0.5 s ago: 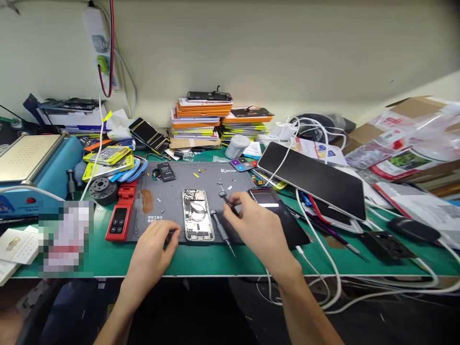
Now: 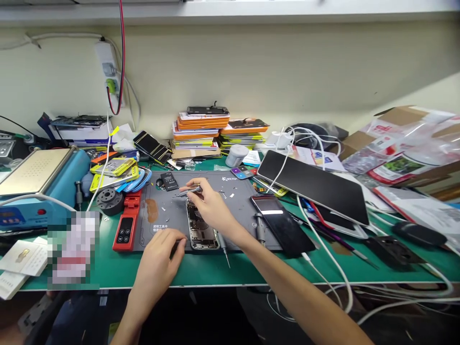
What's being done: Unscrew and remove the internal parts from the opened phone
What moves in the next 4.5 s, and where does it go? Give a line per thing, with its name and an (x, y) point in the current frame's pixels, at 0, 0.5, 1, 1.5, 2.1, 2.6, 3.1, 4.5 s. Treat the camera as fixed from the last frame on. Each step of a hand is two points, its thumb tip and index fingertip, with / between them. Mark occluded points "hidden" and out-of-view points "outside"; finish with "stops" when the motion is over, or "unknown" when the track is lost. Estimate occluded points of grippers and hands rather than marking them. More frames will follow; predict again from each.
grey precision screwdriver: (190, 191) (196, 190) (194, 188) (206, 219) (206, 221) (208, 222) (223, 221) (207, 226)
left hand: (182, 240)/(186, 243) (182, 240)/(187, 244) (182, 239)/(187, 243) (186, 243)/(188, 233) (185, 241)/(189, 239) (185, 242)/(190, 241) (189, 245)/(189, 232) (187, 243)/(193, 241)
right hand: (189, 193)/(187, 188) (196, 189)/(195, 184) (194, 187)/(194, 184) (201, 220)/(207, 198) (204, 223)/(209, 200) (202, 225)/(208, 203) (216, 223)/(226, 198) (213, 228)/(209, 211)

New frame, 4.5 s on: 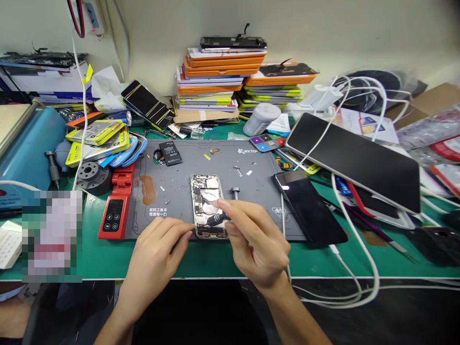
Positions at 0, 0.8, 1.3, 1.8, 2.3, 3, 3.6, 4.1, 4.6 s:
grey precision screwdriver: (217, 218) (225, 219) (233, 228) (276, 193) (257, 196) stops
grey precision screwdriver: (236, 194) (236, 194) (236, 194) (236, 194) (236, 194) (236, 194) (248, 207) (267, 220) (265, 216)
left hand: (188, 233)/(195, 230) (186, 232)/(193, 230) (186, 231)/(192, 228) (188, 231)/(192, 229) (187, 232)/(194, 228) (188, 232)/(193, 228) (188, 231)/(193, 228) (187, 233)/(192, 235) (163, 208)/(164, 203)
right hand: (224, 218)/(227, 203) (222, 219)/(230, 204) (227, 218)/(220, 205) (273, 189)/(275, 164) (232, 203)/(232, 201) (233, 209)/(237, 216) (246, 211)/(242, 208) (255, 219)/(257, 214) (251, 222)/(263, 211)

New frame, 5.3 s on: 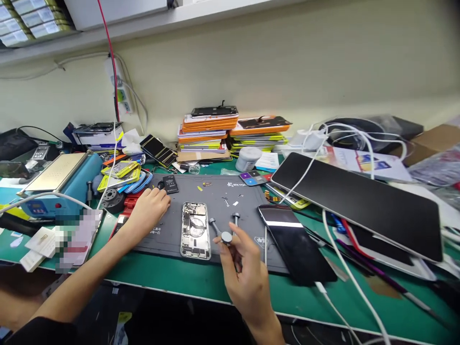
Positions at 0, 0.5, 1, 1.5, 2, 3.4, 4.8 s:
grey precision screwdriver: (226, 240) (228, 245) (203, 243) (194, 246) (193, 246) (192, 244) (191, 242)
left hand: (167, 201)/(165, 208) (154, 236)/(157, 251) (156, 246)/(164, 256) (171, 255)/(177, 255) (175, 262)/(181, 258) stops
right hand: (221, 246)/(229, 225) (227, 250)/(234, 228) (218, 241)/(227, 223) (208, 250)/(212, 227) (206, 248)/(212, 225) (206, 246)/(208, 224) (206, 242)/(207, 221)

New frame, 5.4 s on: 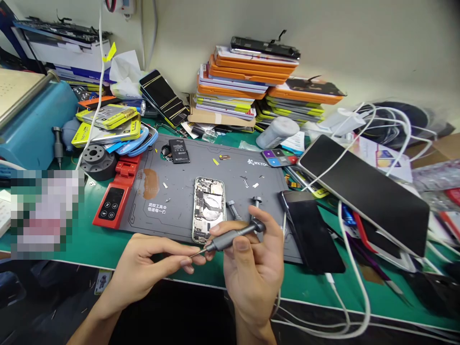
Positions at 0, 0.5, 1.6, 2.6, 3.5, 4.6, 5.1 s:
grey precision screwdriver: (230, 239) (230, 239) (249, 228) (214, 206) (215, 214) (219, 216) (222, 214)
left hand: (194, 258)/(201, 256) (194, 258)/(202, 255) (184, 243)/(201, 241) (198, 248)/(204, 253) (164, 199)/(164, 198) (162, 209)/(166, 205) (193, 231)/(195, 231)
right hand: (241, 234)/(250, 210) (241, 235)/(249, 211) (258, 226)/(274, 202) (214, 218)/(222, 191) (226, 219)/(228, 197) (225, 222)/(238, 199) (226, 222)/(243, 200)

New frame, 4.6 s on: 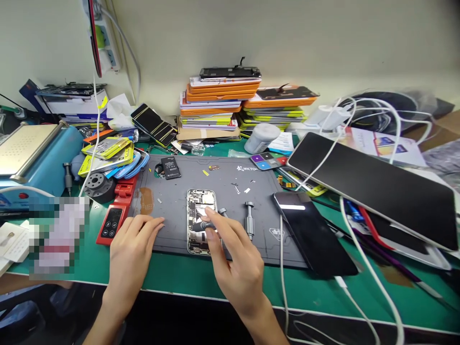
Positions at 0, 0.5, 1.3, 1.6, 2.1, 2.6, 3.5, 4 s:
grey precision screwdriver: (202, 226) (205, 224) (212, 222) (184, 235) (188, 234) (222, 226) (219, 232) (219, 232)
left hand: (158, 224)/(162, 220) (186, 242)/(189, 242) (154, 242)/(160, 243) (150, 244)/(154, 252) (151, 248)/(156, 253) (190, 248)/(194, 233) (188, 254)/(197, 247) (189, 256)/(198, 254)
right hand: (213, 232)/(209, 209) (214, 232)/(216, 209) (223, 233)/(222, 220) (194, 245)/(190, 241) (200, 242)/(199, 231) (222, 224)/(239, 198) (218, 229)/(228, 203) (217, 229)/(225, 204)

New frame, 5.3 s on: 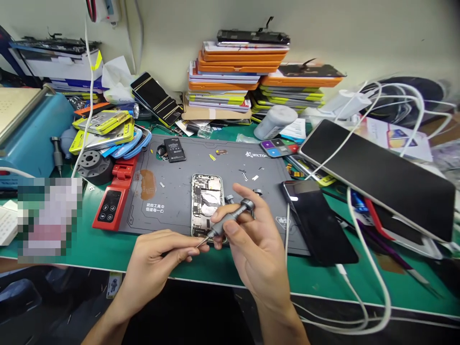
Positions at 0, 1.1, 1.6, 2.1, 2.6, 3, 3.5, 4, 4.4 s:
grey precision screwdriver: (226, 221) (229, 224) (221, 223) (218, 221) (218, 221) (249, 217) (196, 197) (190, 206) (216, 225)
left hand: (196, 244)/(208, 243) (190, 235)/(198, 225) (189, 236)/(198, 225) (188, 236)/(198, 225) (188, 236)/(198, 225) (185, 237)/(195, 225) (175, 236)/(185, 232) (160, 236)/(169, 250) (173, 241)/(180, 234)
right hand: (229, 217)/(233, 190) (226, 230)/(242, 207) (218, 230)/(235, 210) (230, 228)/(231, 207) (225, 229)/(232, 209) (237, 221)/(269, 209) (206, 204)/(200, 202) (196, 213)/(191, 206) (227, 219)/(226, 191)

